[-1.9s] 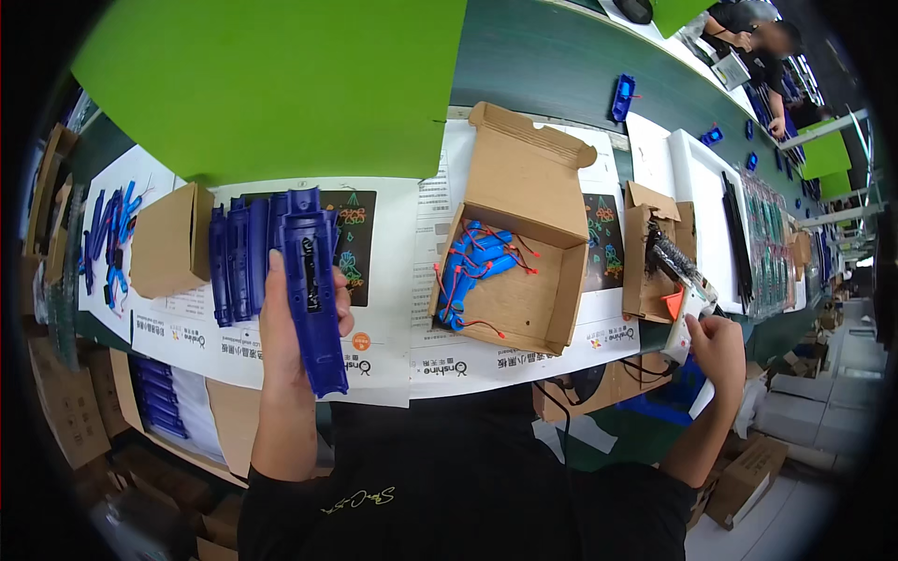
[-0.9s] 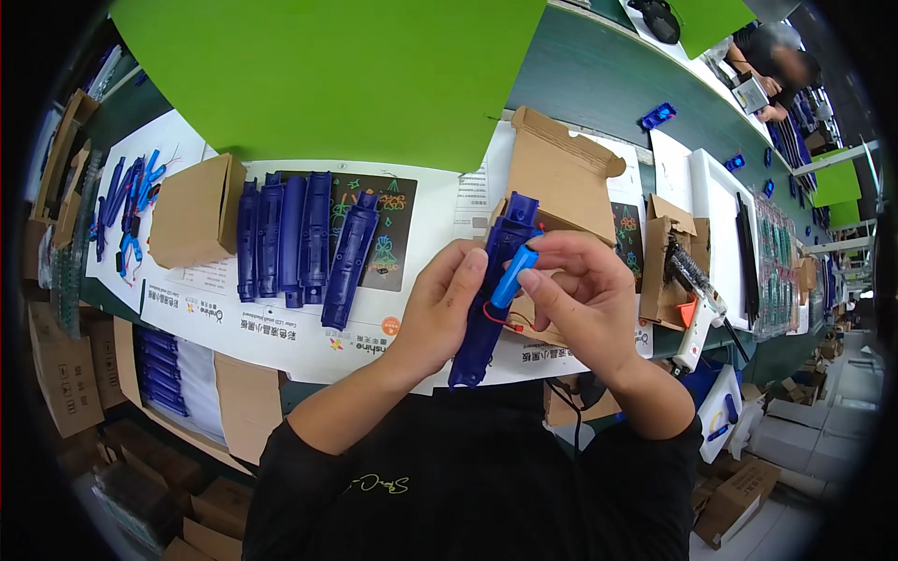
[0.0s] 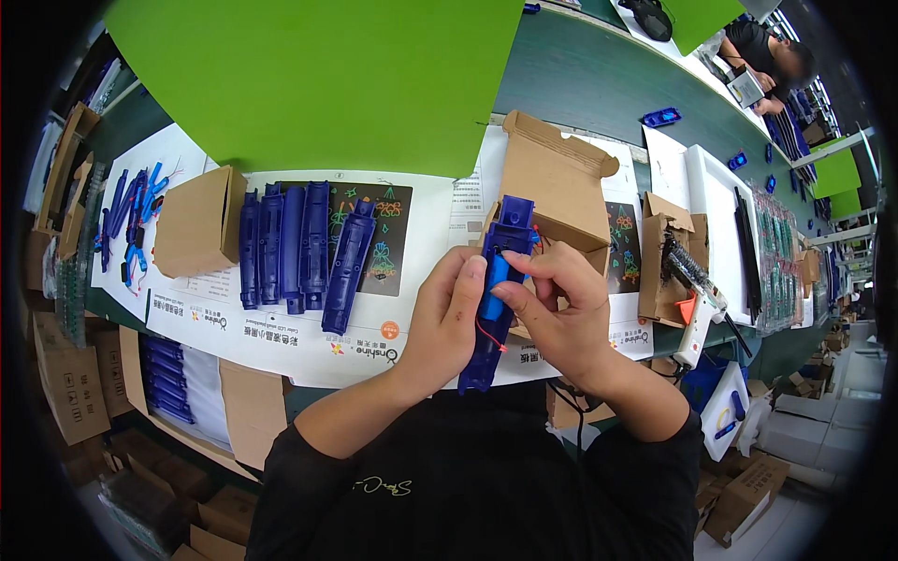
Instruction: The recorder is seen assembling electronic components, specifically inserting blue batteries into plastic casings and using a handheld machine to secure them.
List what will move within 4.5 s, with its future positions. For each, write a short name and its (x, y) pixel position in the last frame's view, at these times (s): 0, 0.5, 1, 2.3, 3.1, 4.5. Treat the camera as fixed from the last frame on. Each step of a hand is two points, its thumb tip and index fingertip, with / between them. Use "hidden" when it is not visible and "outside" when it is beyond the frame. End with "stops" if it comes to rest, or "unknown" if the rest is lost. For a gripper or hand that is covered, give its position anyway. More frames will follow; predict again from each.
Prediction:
dark blue plastic casing: (497, 295) (473, 290) (556, 168) (622, 123) stops
dark blue plastic casing: (348, 265) (348, 265) (348, 265) (417, 299) (467, 303) (473, 301)
blue battery with red wire: (495, 286) (476, 280) (556, 162) (626, 118) stops
white hot glue gun: (697, 286) (697, 286) (697, 286) (721, 283) (672, 351) (641, 327)
left hand: (475, 258)/(504, 268) (484, 268)/(495, 258) (431, 245)/(405, 193) (400, 243)/(448, 255) (448, 248)/(497, 263) (454, 246)/(491, 277)
right hand: (499, 294)/(508, 259) (563, 283)/(550, 264) (565, 193)/(559, 173) (698, 330)/(709, 327) (645, 413)/(633, 370) (626, 394)/(615, 355)

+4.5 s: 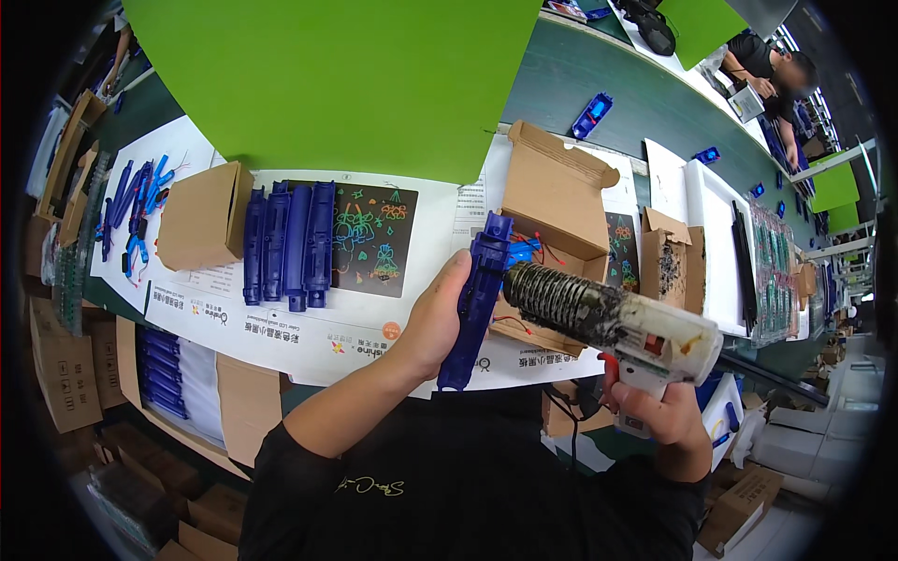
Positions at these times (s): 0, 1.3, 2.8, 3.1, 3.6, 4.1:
dark blue plastic casing: (474, 303) (385, 281) (442, 298) (481, 302) (493, 313) (499, 319)
blue battery with red wire: hidden hidden (587, 279) (512, 325) (495, 313) (493, 314)
white hot glue gun: (638, 330) (702, 317) hidden (684, 304) stops
left hand: (458, 249)/(493, 280) (361, 230)/(414, 228) (420, 245)/(470, 254) (458, 251)/(503, 262) (473, 261)/(508, 280) (483, 274)/(512, 285)
right hand: (623, 396)/(612, 358) (706, 334)/(689, 338) (593, 277)/(587, 246) (524, 321)/(516, 292) (504, 317)/(507, 290) (503, 321)/(504, 286)

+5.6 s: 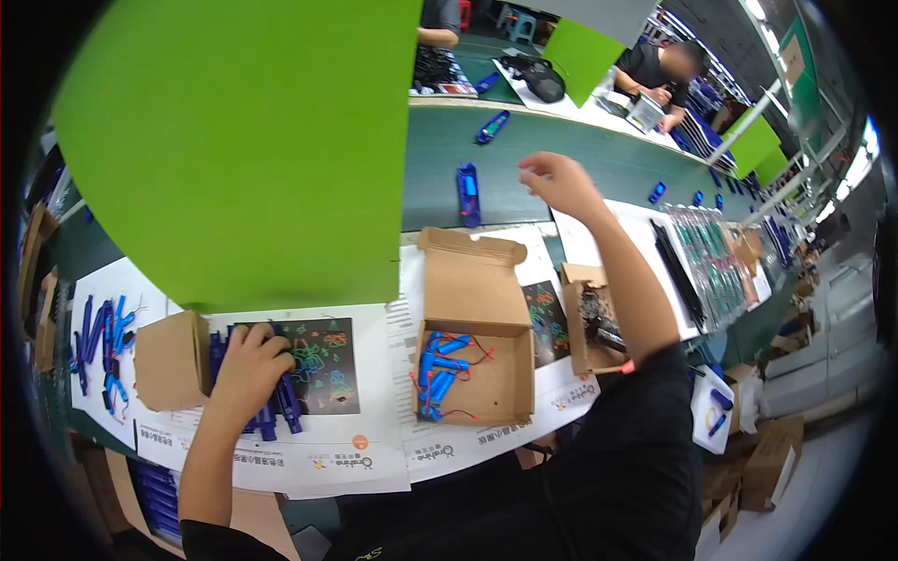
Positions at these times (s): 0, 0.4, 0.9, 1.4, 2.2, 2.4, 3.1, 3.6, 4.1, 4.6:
dark blue plastic casing: (282, 386) (350, 368) (383, 389) (434, 377) (446, 373) (454, 374) (454, 375) (451, 382) (297, 370) (326, 388)
white hot glue gun: (606, 332) (642, 348) (652, 347) (643, 395) (579, 411) (590, 386) (593, 382) (587, 373) (669, 340) (639, 340)
left hand: (280, 369)/(285, 368) (337, 379)/(339, 364) (357, 385)/(392, 377) (410, 378)/(439, 365) (430, 377)/(448, 356) (433, 379)/(451, 358) (436, 382)/(450, 360) (437, 385)/(446, 364) (268, 382)/(305, 367) (299, 392)/(334, 386)
right hand: (531, 179)/(532, 172) (640, 382)/(647, 394) (637, 392)/(632, 372) (637, 444)/(624, 403) (579, 462)/(570, 456) (582, 451)/(585, 447) (590, 438)/(581, 423) (594, 427)/(575, 388) (681, 351)/(665, 348) (666, 349)/(669, 367)

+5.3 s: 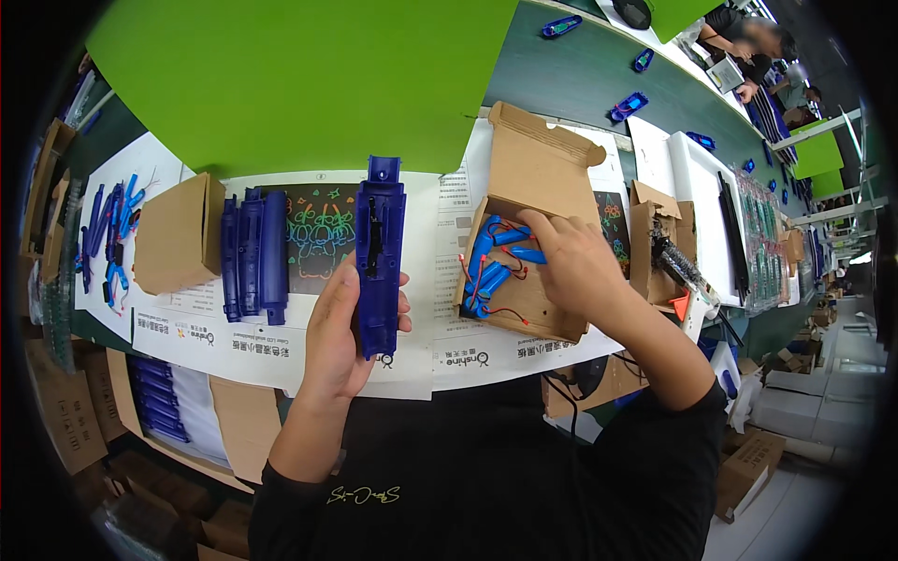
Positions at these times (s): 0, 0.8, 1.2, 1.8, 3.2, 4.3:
dark blue plastic casing: (379, 258) (493, 277) (499, 275) (495, 281) (597, 89) (597, 89)
dark blue plastic casing: (275, 254) (275, 254) (275, 254) (275, 254) (500, 282) (349, 246)
blue battery with red wire: (528, 254) (521, 265) (502, 267) (499, 268) (597, 78) (597, 78)
left hand: (344, 267)/(377, 246) (458, 283)/(482, 267) (463, 283)/(485, 265) (489, 284)/(496, 270) (489, 333)/(434, 282) (348, 244)/(387, 235)
right hand: (551, 261)/(532, 220) (510, 278)/(520, 243) (490, 280)/(503, 246) (534, 269)/(517, 253) (638, 230)/(574, 217) (678, 319)/(678, 300)

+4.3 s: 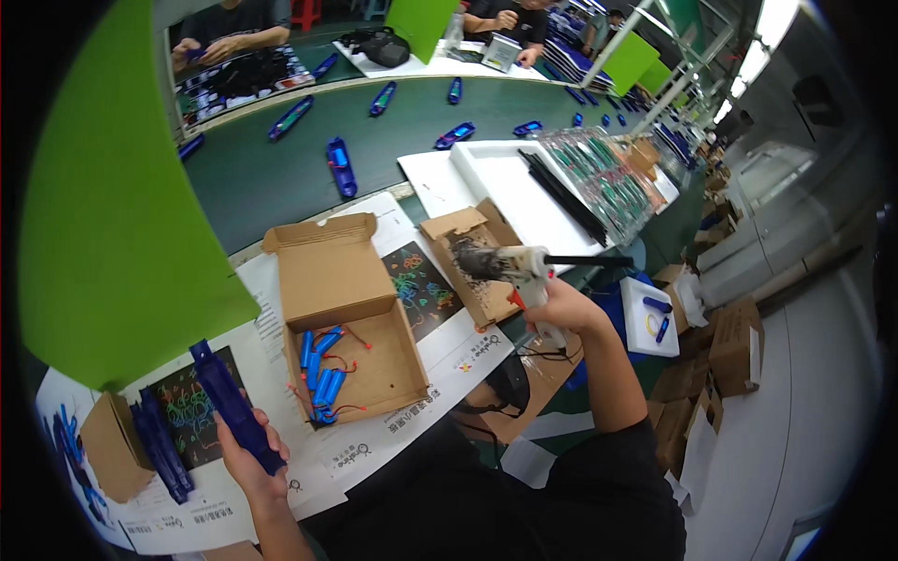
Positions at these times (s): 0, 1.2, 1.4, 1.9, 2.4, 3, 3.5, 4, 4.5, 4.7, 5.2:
dark blue plastic casing: (236, 407) (314, 383) (304, 378) (305, 378) (317, 380) (165, 444) (223, 431) (252, 425) (285, 401) (316, 392) (322, 392)
blue battery with red wire: hidden hidden hidden hidden hidden hidden hidden hidden (395, 328) (349, 369) (327, 384)
white hot glue gun: (512, 265) (416, 352) (434, 385) (433, 375) (412, 344) (536, 254) (526, 270) (478, 301) stops
left hand: (214, 415)/(239, 393) (272, 392)/(315, 382) (265, 388)/(303, 379) (270, 390)/(307, 379) (277, 390)/(315, 380) (145, 463)/(156, 417) (192, 442)/(215, 417) (214, 442)/(251, 429) (243, 418)/(279, 405) (270, 413)/(304, 398) (276, 412)/(309, 395)
right hand: (527, 314)/(519, 296) (445, 420)/(417, 391) (461, 437)/(440, 421) (464, 421)/(462, 424) (455, 396)/(421, 364) (568, 284)/(540, 271) (546, 275)/(565, 310) (347, 348)/(324, 340) (358, 353)/(342, 325) (310, 396)/(300, 369) (288, 400)/(292, 381)

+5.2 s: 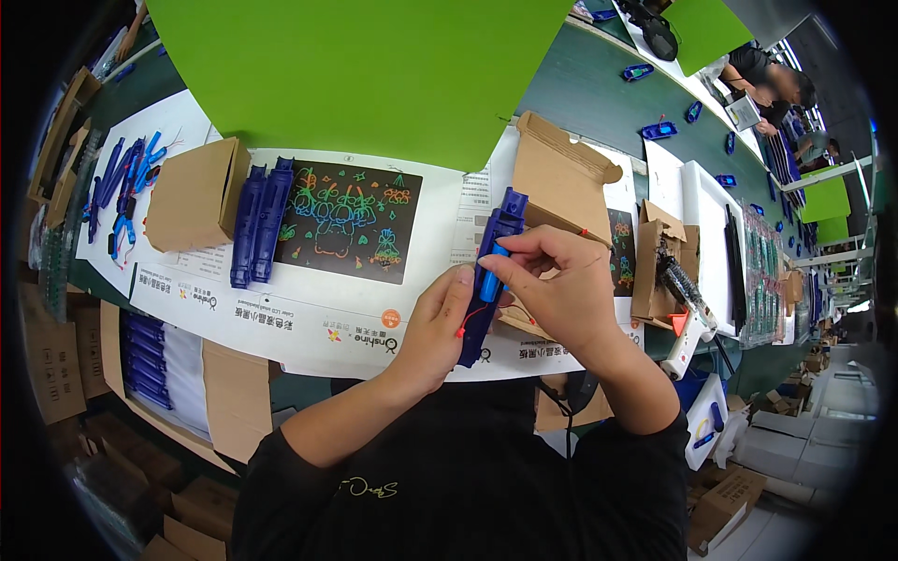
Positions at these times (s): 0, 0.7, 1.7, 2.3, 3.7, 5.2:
dark blue plastic casing: (490, 278) (490, 264) (586, 98) stops
dark blue plastic casing: (271, 220) (271, 220) (306, 260) (384, 287) (414, 282) (413, 282)
blue battery with red wire: (492, 273) (486, 268) (588, 89) stops
white hot glue gun: (693, 303) (693, 303) (693, 303) (700, 299) (537, 267) (536, 259)
left hand: (461, 266)/(495, 273) (491, 284)/(502, 284) (320, 258)/(305, 234) (385, 262)/(400, 258) (395, 249)/(431, 249) (396, 251)/(427, 259)
right hand: (489, 263)/(503, 250) (579, 246)/(566, 207) (656, 116)/(655, 118) (691, 336)/(695, 346) (557, 350)/(530, 316) (550, 339)/(532, 311)

